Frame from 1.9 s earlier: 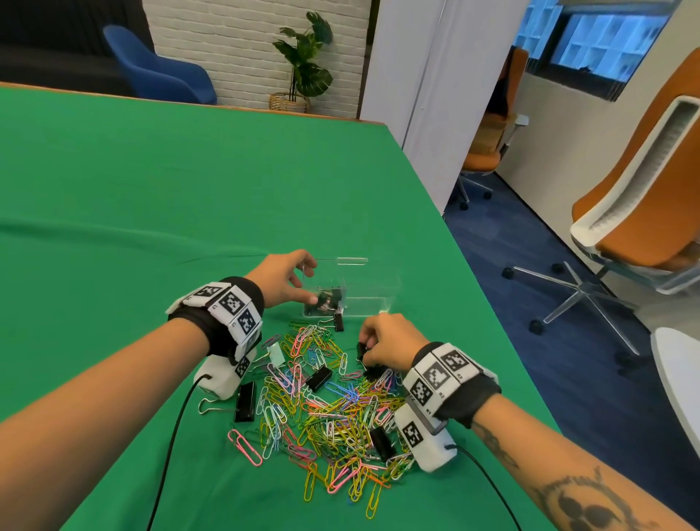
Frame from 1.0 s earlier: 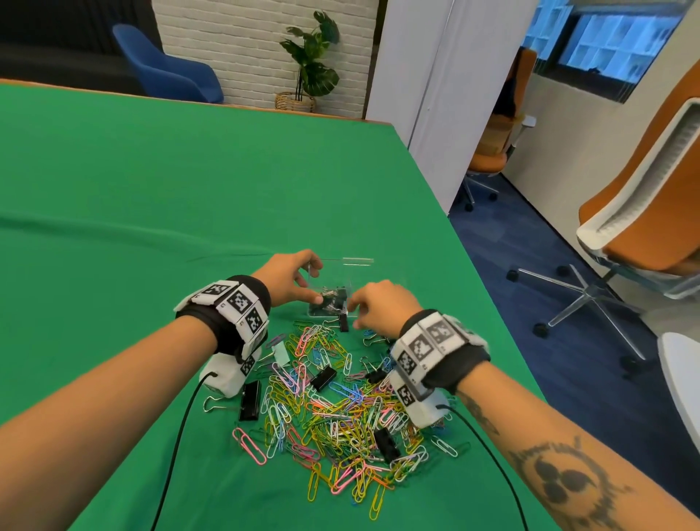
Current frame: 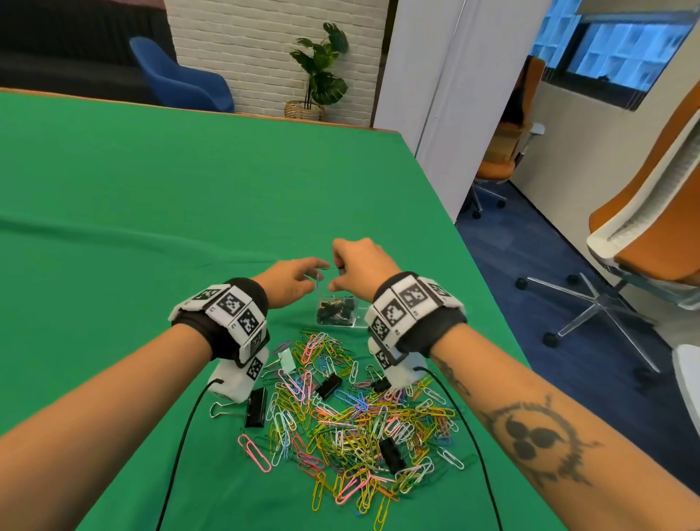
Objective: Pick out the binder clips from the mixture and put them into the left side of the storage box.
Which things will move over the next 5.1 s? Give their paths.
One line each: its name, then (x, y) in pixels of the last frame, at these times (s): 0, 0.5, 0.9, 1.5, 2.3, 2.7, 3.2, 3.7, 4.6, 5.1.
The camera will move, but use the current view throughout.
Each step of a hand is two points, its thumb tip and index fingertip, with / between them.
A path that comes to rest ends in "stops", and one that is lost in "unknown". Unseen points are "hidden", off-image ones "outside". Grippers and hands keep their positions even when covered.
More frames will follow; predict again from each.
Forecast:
medium black binder clip: hidden (393, 341) (393, 341) (393, 341) (393, 341) (393, 341) (393, 341) (393, 341) (390, 346) (376, 382)
small black binder clip: (381, 385) (381, 385) (381, 385) (381, 385) (381, 385) (381, 385) (370, 331) (359, 277) hidden hidden
small black binder clip: hidden (401, 356) (401, 356) (401, 352) (328, 292) hidden hidden hidden hidden hidden
left hand: (312, 284)/(327, 266) (318, 286)/(330, 270) (331, 310)/(344, 290) (329, 312)/(337, 293) (331, 321)/(326, 267) (331, 319)/(328, 275) (332, 319)/(328, 281) (331, 319)/(328, 282) (322, 323)/(320, 260) (285, 383)/(290, 354)
right hand: (329, 284)/(339, 264) (380, 258)/(387, 252) (421, 307)/(420, 302) (396, 360)/(410, 359) (333, 286)/(327, 278) (391, 260)/(387, 258) (363, 391)/(379, 369) (350, 290)/(354, 274) (384, 372)/(378, 331) (374, 368)/(364, 343)

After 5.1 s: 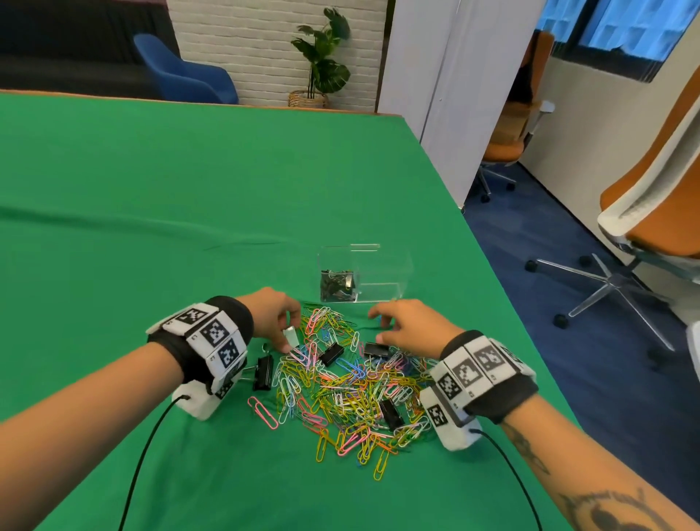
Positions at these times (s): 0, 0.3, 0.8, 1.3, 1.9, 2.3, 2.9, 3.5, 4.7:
large black binder clip: (262, 372) (262, 372) (262, 372) (262, 372) (262, 372) (262, 372) (262, 372) (262, 372) (294, 353)
large black binder clip: (390, 414) (390, 414) (390, 414) (390, 414) (390, 414) (390, 414) (390, 414) (390, 414) (390, 294)
medium black binder clip: (331, 354) (331, 354) (332, 353) (357, 266) (350, 270) (350, 270) hidden hidden hidden
mint green binder clip: (291, 336) (294, 338) (301, 322) (297, 338) (301, 344) (310, 320) (340, 262) (327, 268) (327, 268)
left hand: (290, 353)/(295, 327) (295, 344)/(295, 325) (305, 329)/(300, 317) (299, 341)/(292, 333) (304, 347)/(305, 334) (314, 330)/(310, 316) (328, 262)/(316, 255) (288, 265)/(276, 253) (297, 360)/(300, 339)
right hand: (374, 337)/(365, 315) (355, 361)/(353, 346) (324, 362)/(346, 343) (355, 271)/(355, 269) (370, 273)/(366, 252) (344, 313)/(336, 293) (344, 273)/(339, 256) (354, 253)/(347, 243) (390, 286)/(387, 291)

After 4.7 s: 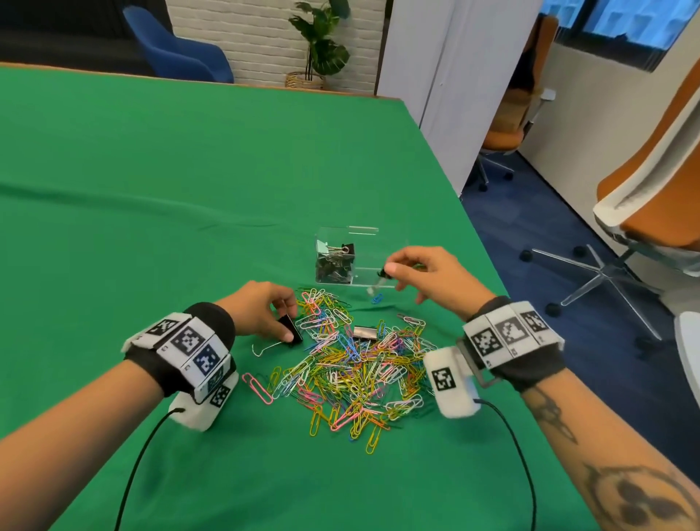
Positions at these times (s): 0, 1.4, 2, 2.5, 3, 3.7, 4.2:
large black binder clip: (289, 330) (263, 328) (263, 328) (263, 328) (263, 328) hidden hidden
medium black binder clip: (364, 334) (397, 325) (419, 270) (399, 234) (346, 234) (348, 211) (344, 229)
pile of colored paper clips: (348, 367) (357, 373) (363, 373) (365, 371) (343, 370) stops
left hand: (292, 338)/(295, 317) (323, 445)/(356, 356) (359, 375)/(372, 327) (376, 384)/(397, 346) (314, 281)/(298, 234) (327, 190)/(340, 211) (342, 220)/(332, 212)
right hand: (386, 265)/(383, 270) (398, 368)/(393, 308) (415, 277)/(413, 269) (396, 231)/(401, 223) (342, 236)/(343, 229) (321, 206)/(342, 207) (336, 234)/(353, 225)

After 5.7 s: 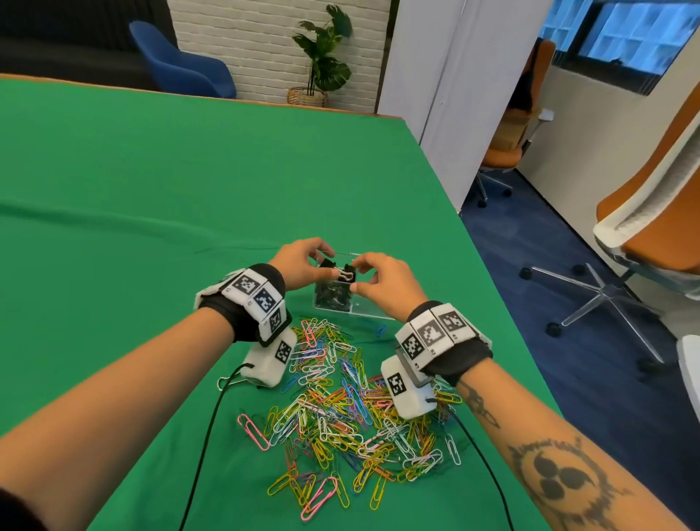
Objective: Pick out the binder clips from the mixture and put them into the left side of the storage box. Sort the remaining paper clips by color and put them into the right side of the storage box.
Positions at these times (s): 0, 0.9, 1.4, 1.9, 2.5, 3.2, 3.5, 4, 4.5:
large black binder clip: hidden (254, 377) (327, 303) (336, 257) (330, 262) (316, 267) (317, 268) hidden hidden
pile of colored paper clips: (350, 412) (350, 412) (350, 412) (350, 412) (350, 412) (350, 412) (346, 411) (333, 413) (323, 422)
left hand: (339, 272)/(333, 256) (262, 393)/(260, 351) (343, 281)/(316, 305) (336, 262)/(329, 276) (329, 250)/(316, 252) (321, 297)/(330, 253) stops
right hand: (350, 283)/(350, 265) (324, 405)/(322, 374) (323, 311)/(330, 288) (344, 265)/(349, 264) (372, 252)/(373, 259) (429, 353)/(426, 324) (385, 414)/(401, 358) (336, 374)/(355, 329) (289, 382)/(288, 333)

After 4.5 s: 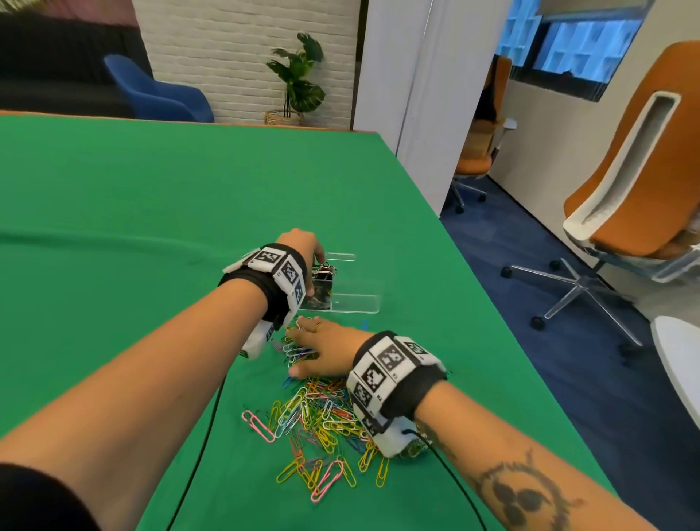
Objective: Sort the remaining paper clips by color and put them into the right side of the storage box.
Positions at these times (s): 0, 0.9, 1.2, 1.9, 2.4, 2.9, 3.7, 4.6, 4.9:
large black binder clip: hidden hidden hidden hidden hidden (299, 273) (315, 281) stops
pile of colored paper clips: (326, 411) (333, 416) (336, 419) (342, 416) (335, 423) (346, 416) (356, 409) stops
small bunch of colored paper clips: hidden hidden hidden hidden hidden hidden (382, 339) (365, 317) (365, 317)
left hand: (313, 294)/(319, 258) (314, 294)/(321, 256) (313, 293)/(321, 256) (315, 295)/(321, 257) (309, 292)/(315, 256) (303, 301)/(306, 264) (321, 312)/(326, 274) stops
right hand: (291, 375)/(285, 332) (301, 347)/(309, 322) (307, 380)/(300, 342) (325, 359)/(338, 315) (305, 378)/(309, 340) (343, 396)/(323, 349) (374, 342)/(373, 342) (372, 278)/(381, 261) (395, 423)/(393, 347)

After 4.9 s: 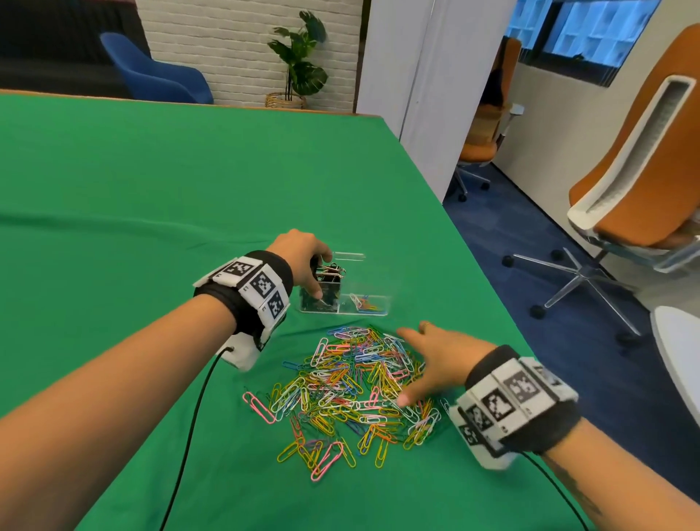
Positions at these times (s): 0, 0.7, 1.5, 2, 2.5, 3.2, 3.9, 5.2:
pile of colored paper clips: (352, 392) (353, 392) (353, 392) (353, 392) (353, 392) (377, 412) (378, 396) (378, 397)
small bunch of colored paper clips: hidden (382, 348) (365, 300) (365, 300) (365, 300) (365, 300) (365, 300) hidden
large bunch of colored paper clips: hidden hidden hidden hidden hidden hidden (354, 353) (373, 264)
left hand: (323, 297)/(327, 258) (323, 298)/(327, 258) (323, 296)/(328, 259) (337, 298)/(333, 230) (328, 293)/(337, 249) (439, 345)/(432, 313) (359, 441)/(366, 341) (387, 262)/(381, 247)
right hand: (395, 406)/(394, 332) (383, 350)/(384, 340) (357, 276)/(363, 260) (436, 375)/(429, 342) (387, 307)/(397, 248) (390, 303)/(380, 267) stops

